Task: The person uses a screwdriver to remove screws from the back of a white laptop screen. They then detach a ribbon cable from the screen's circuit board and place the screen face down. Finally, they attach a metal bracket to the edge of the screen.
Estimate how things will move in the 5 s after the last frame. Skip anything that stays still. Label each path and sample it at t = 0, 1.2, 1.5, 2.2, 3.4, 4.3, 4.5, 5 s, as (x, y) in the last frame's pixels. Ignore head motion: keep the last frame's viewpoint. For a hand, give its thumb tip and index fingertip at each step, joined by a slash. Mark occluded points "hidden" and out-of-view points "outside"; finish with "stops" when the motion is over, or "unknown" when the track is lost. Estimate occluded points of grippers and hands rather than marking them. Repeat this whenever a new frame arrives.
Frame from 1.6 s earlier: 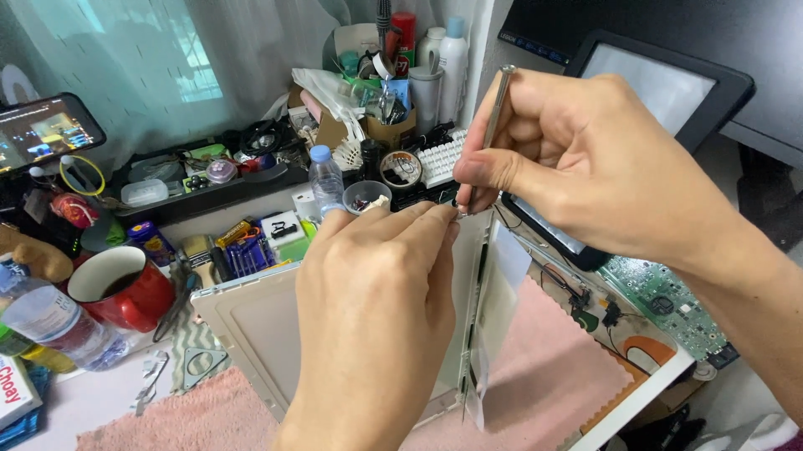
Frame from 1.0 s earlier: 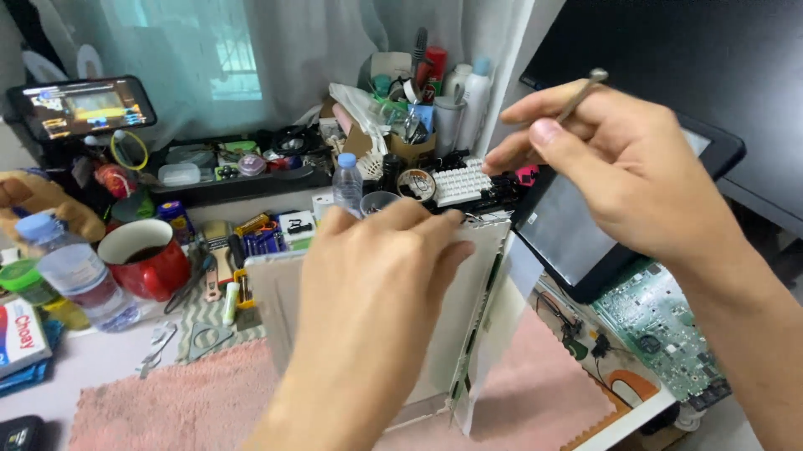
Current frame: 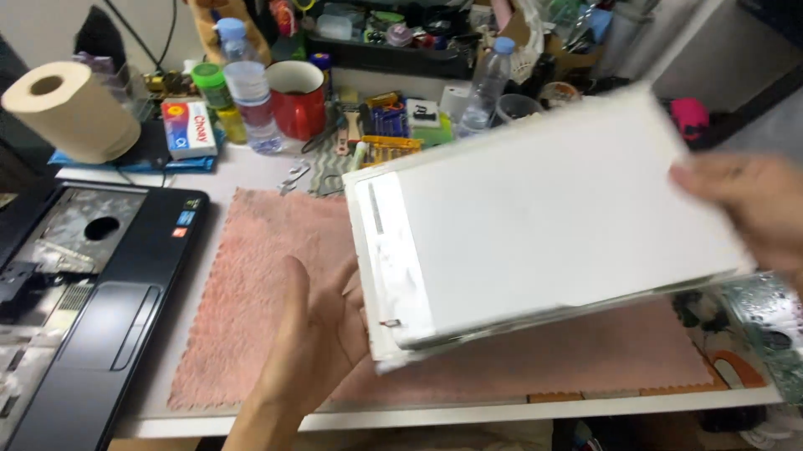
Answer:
white laptop screen panel: (540, 225) (422, 292) (425, 292) (416, 291) (444, 296) (415, 287) (401, 283) (363, 271)
thin silver screwdriver: hidden hidden (529, 337) (535, 365) (575, 379) (520, 324) (474, 316) (357, 313)
left hand: (292, 261)/(393, 244) (349, 366)/(332, 300) (347, 350)/(346, 339) (351, 345)/(340, 363) (361, 368)/(354, 323) (305, 338)/(304, 331) (300, 341)/(296, 336) (289, 335)/(280, 332)
right hand: (673, 178)/(661, 185) (529, 329)/(525, 297) (518, 344)/(507, 330) (531, 348)/(509, 345) (563, 365)/(543, 351) (518, 324)/(509, 326) (465, 323)/(453, 325) (345, 328)/(349, 323)

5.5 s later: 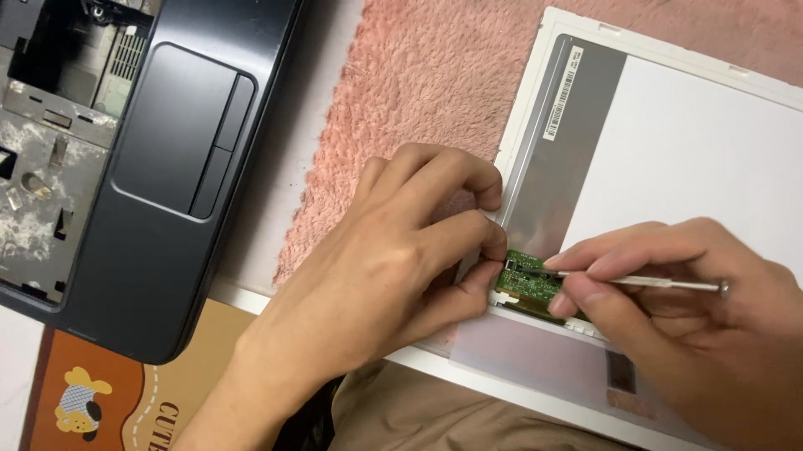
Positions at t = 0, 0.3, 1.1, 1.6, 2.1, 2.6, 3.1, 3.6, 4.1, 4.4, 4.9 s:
thin silver screwdriver: (627, 279) (618, 296) (621, 293) (622, 291) (618, 288) (620, 287) (611, 288) (612, 286) (657, 257) outside outside
left hand: (505, 267)/(482, 261) (509, 269)/(491, 259) (490, 284)/(484, 245) (472, 285)/(493, 252) (468, 282)/(504, 255) (494, 318)/(497, 257) (491, 320)/(498, 257) (494, 322)/(500, 259) (485, 366)/(513, 256) (485, 246)/(467, 222) (641, 279)/(697, 224)
right hand: (582, 282)/(599, 279) (573, 287)/(556, 264) (578, 284)/(558, 256) (583, 281)/(563, 259) (571, 275)/(561, 263) (580, 272)/(562, 260) (569, 275)/(551, 259) (574, 273)/(557, 260) (629, 267)/(609, 253) outside outside

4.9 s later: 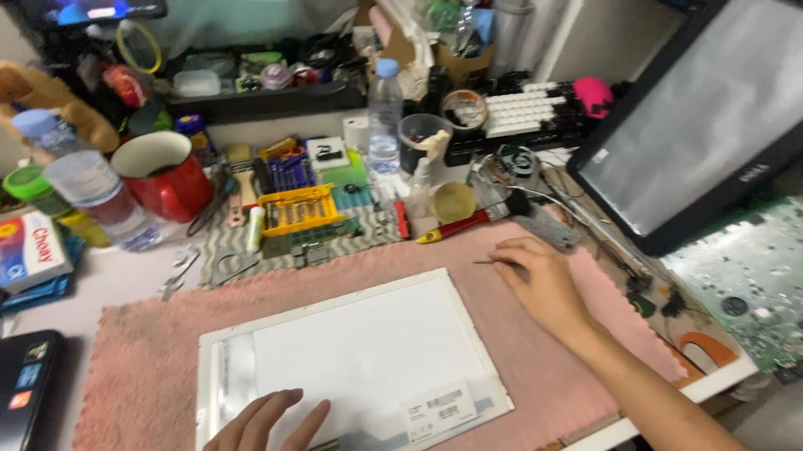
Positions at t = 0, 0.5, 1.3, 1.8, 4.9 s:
white laptop screen panel: (351, 376) (351, 376) (340, 391) (352, 371) hidden
left hand: (324, 444)/(327, 395) (381, 425)/(366, 373) outside/(412, 439) (377, 444)/(411, 406) unknown
right hand: (495, 265)/(488, 255) (507, 394)/(487, 352) (491, 357)/(468, 352) (512, 371)/(470, 339) (648, 268)/(659, 267)

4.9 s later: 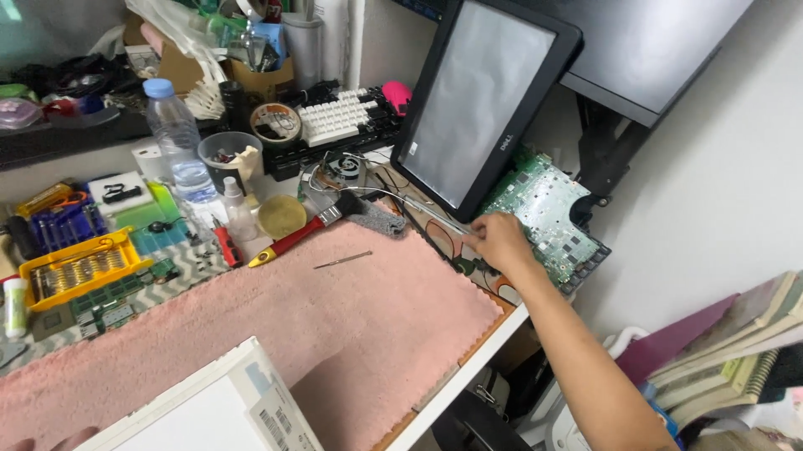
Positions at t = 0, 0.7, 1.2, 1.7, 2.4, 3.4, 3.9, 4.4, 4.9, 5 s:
white laptop screen panel: hidden outside outside outside outside outside outside outside (302, 426) (295, 436)
metal hinge bracket: (445, 222) (414, 251) (333, 281) (151, 336) (172, 356) (166, 361) stops
metal hinge bracket: hidden hidden hidden (393, 300) (393, 300) (340, 285) (81, 411) outside (208, 385) (192, 393)
right hand: (462, 238)/(471, 234) (428, 261)/(431, 263) (351, 270)/(350, 277) (229, 314)/(234, 323) (233, 323)/(225, 321) (403, 281)/(407, 282) (298, 315)/(297, 315) unknown

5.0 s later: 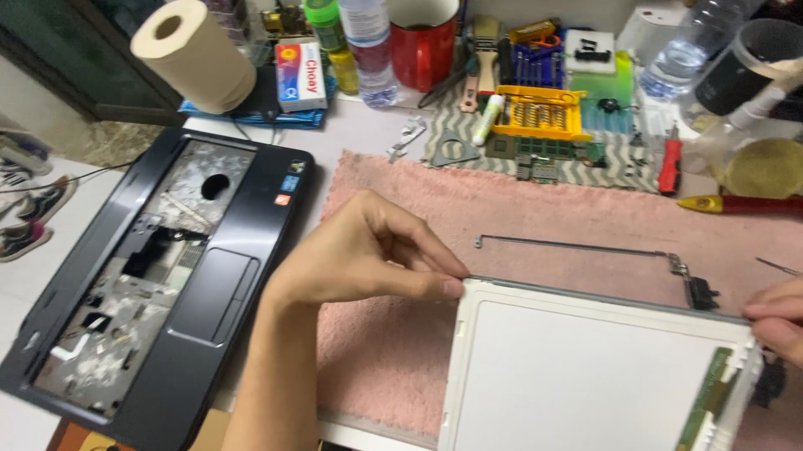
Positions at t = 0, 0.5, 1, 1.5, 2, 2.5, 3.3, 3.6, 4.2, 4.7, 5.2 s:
white laptop screen panel: (592, 382) (563, 383) (550, 368) (594, 385) (579, 386) (577, 396) (596, 391) (602, 387) (604, 388) (602, 384) (590, 382)
metal hinge bracket: (611, 299) (627, 293) (627, 295) (725, 304) (685, 309) (685, 316) (688, 314) (692, 309) (653, 297) (647, 296) (656, 301)
left hand: (454, 298)/(464, 277) (462, 292)/(462, 287) (455, 285)/(437, 284) (665, 321)/(662, 302) (623, 320)/(601, 316) (623, 337)/(607, 323) (624, 333)/(609, 318) (630, 314)/(600, 323) (618, 310)/(596, 312) (609, 308)/(592, 312) (609, 307)/(594, 311)
right hand: (757, 321)/(742, 308) (761, 331)/(746, 320) (755, 330)/(737, 316) (756, 338)/(742, 323) (740, 335)/(717, 319) (748, 331)/(731, 326) (783, 296)/(750, 287) (704, 196)/(696, 186) (635, 173)/(633, 171) (690, 185)/(671, 185) (699, 307)/(743, 322)

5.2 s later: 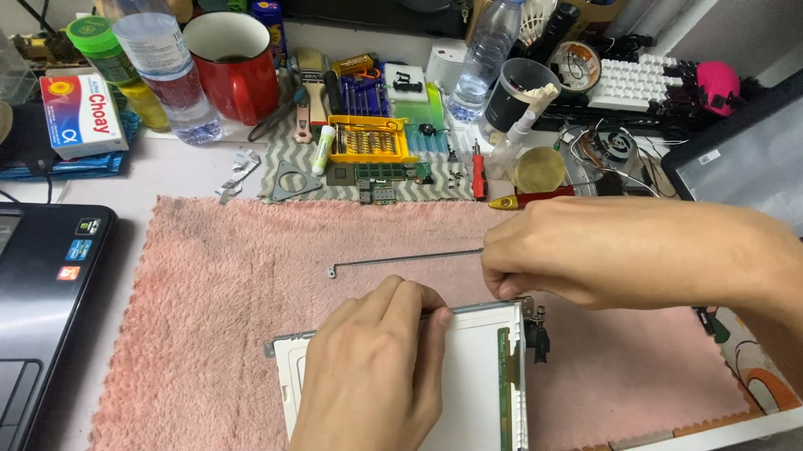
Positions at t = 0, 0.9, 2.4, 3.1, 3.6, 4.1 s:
white laptop screen panel: (452, 382) (454, 384) (455, 391) (460, 388) (463, 377) (464, 360)
right hand: (509, 295)/(538, 299) (520, 292)/(527, 304) (502, 305)/(537, 309) (524, 303)/(500, 298) (538, 190)/(507, 185) (481, 189)/(473, 186)

